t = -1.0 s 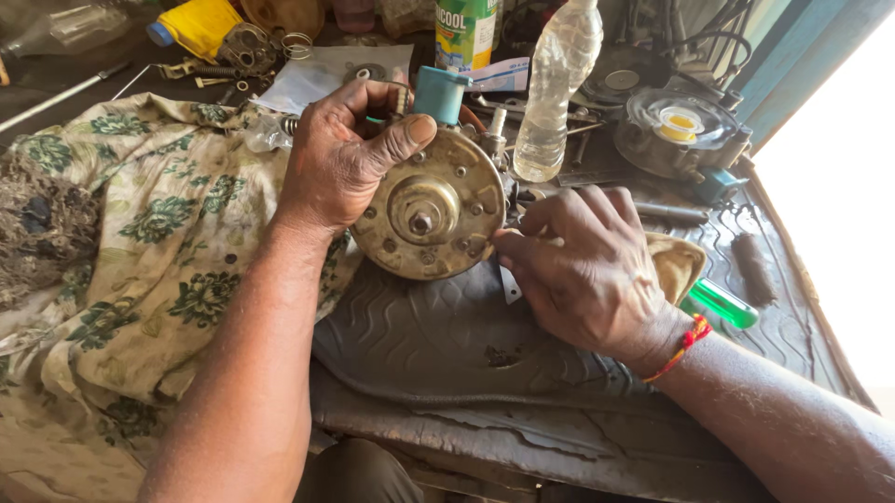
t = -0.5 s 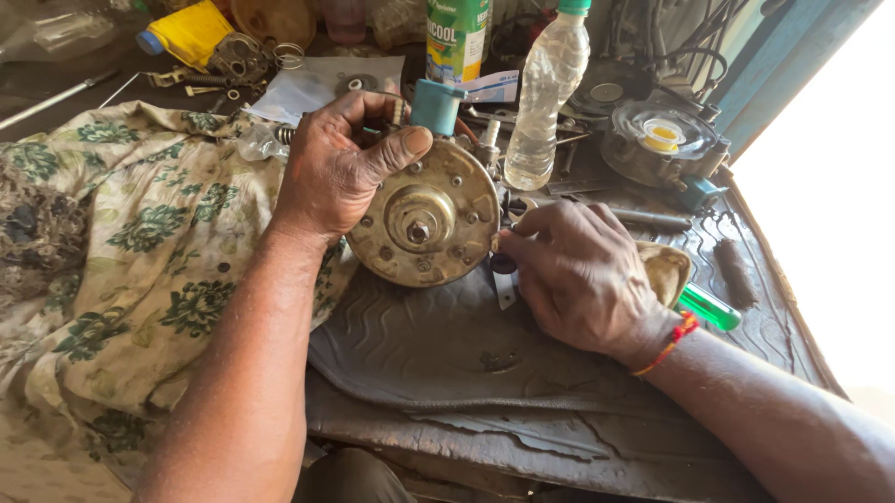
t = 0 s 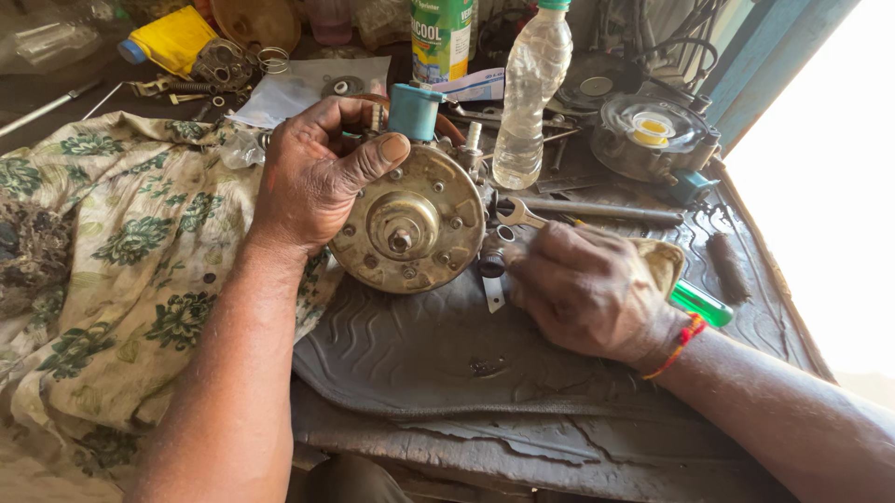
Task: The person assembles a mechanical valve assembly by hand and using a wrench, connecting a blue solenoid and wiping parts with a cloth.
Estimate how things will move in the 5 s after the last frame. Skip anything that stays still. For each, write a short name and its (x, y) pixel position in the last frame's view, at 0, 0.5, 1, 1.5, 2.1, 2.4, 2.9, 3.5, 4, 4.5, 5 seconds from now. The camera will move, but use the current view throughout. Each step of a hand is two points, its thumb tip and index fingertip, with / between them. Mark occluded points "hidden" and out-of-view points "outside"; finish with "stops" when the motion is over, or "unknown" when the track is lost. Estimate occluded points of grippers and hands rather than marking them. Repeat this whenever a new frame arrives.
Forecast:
metal valve assembly with blue solenoid: (408, 210) (405, 216) (429, 218) (420, 219) (413, 222) (419, 227) (410, 215) (421, 220) (421, 216) (438, 211) (439, 212)
tan wiping cloth: (657, 261) (632, 263) (635, 264) (617, 246) (633, 231) (601, 283) (679, 193) stops
flat metal blade with hole: (492, 288) (492, 288) (492, 288) (492, 288) (492, 288) (492, 288) (505, 273) (519, 256) (586, 241) (540, 220) (529, 223)
left hand: (397, 151)/(392, 123) (403, 165)/(391, 134) (428, 191)/(407, 148) (392, 174)/(384, 133) (410, 189)/(389, 140) (412, 169)/(381, 147) (397, 146)/(372, 132) (422, 155)/(385, 147) (424, 145)/(388, 143) (439, 142)/(394, 137) (441, 146)/(397, 141)
right hand: (527, 285)/(515, 267) (498, 260)/(500, 241) (516, 243)/(522, 233) (631, 164)/(627, 149) (515, 274)/(494, 270) (560, 236)/(558, 217) (493, 311)/(509, 286) (516, 269)/(543, 257) (571, 222)/(563, 208) (547, 256)/(536, 218) (552, 232)/(550, 220)

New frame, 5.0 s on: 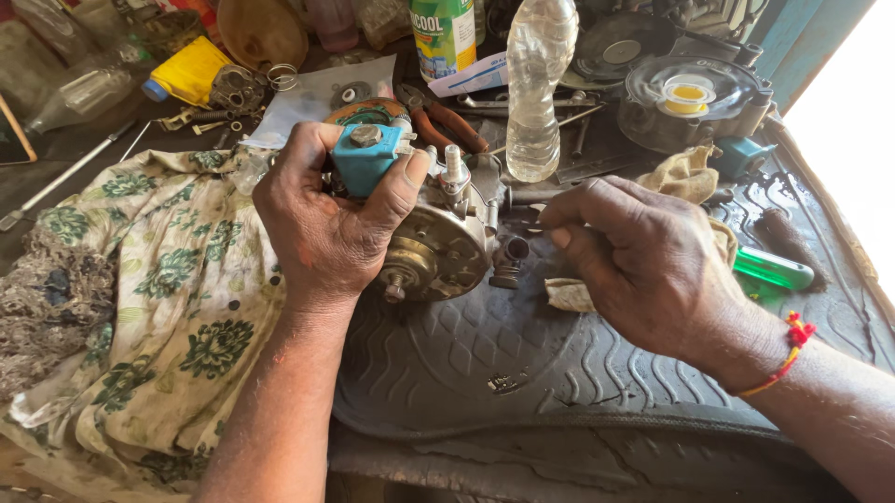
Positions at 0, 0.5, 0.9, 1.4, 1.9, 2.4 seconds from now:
flat metal blade with hole: (531, 229) (521, 231) hidden hidden hidden (502, 247)
right hand: (558, 237)/(555, 223) (543, 242)/(557, 238) (543, 271)/(532, 265) (538, 250)/(536, 247) (541, 256)/(535, 255) (542, 263)/(534, 260)

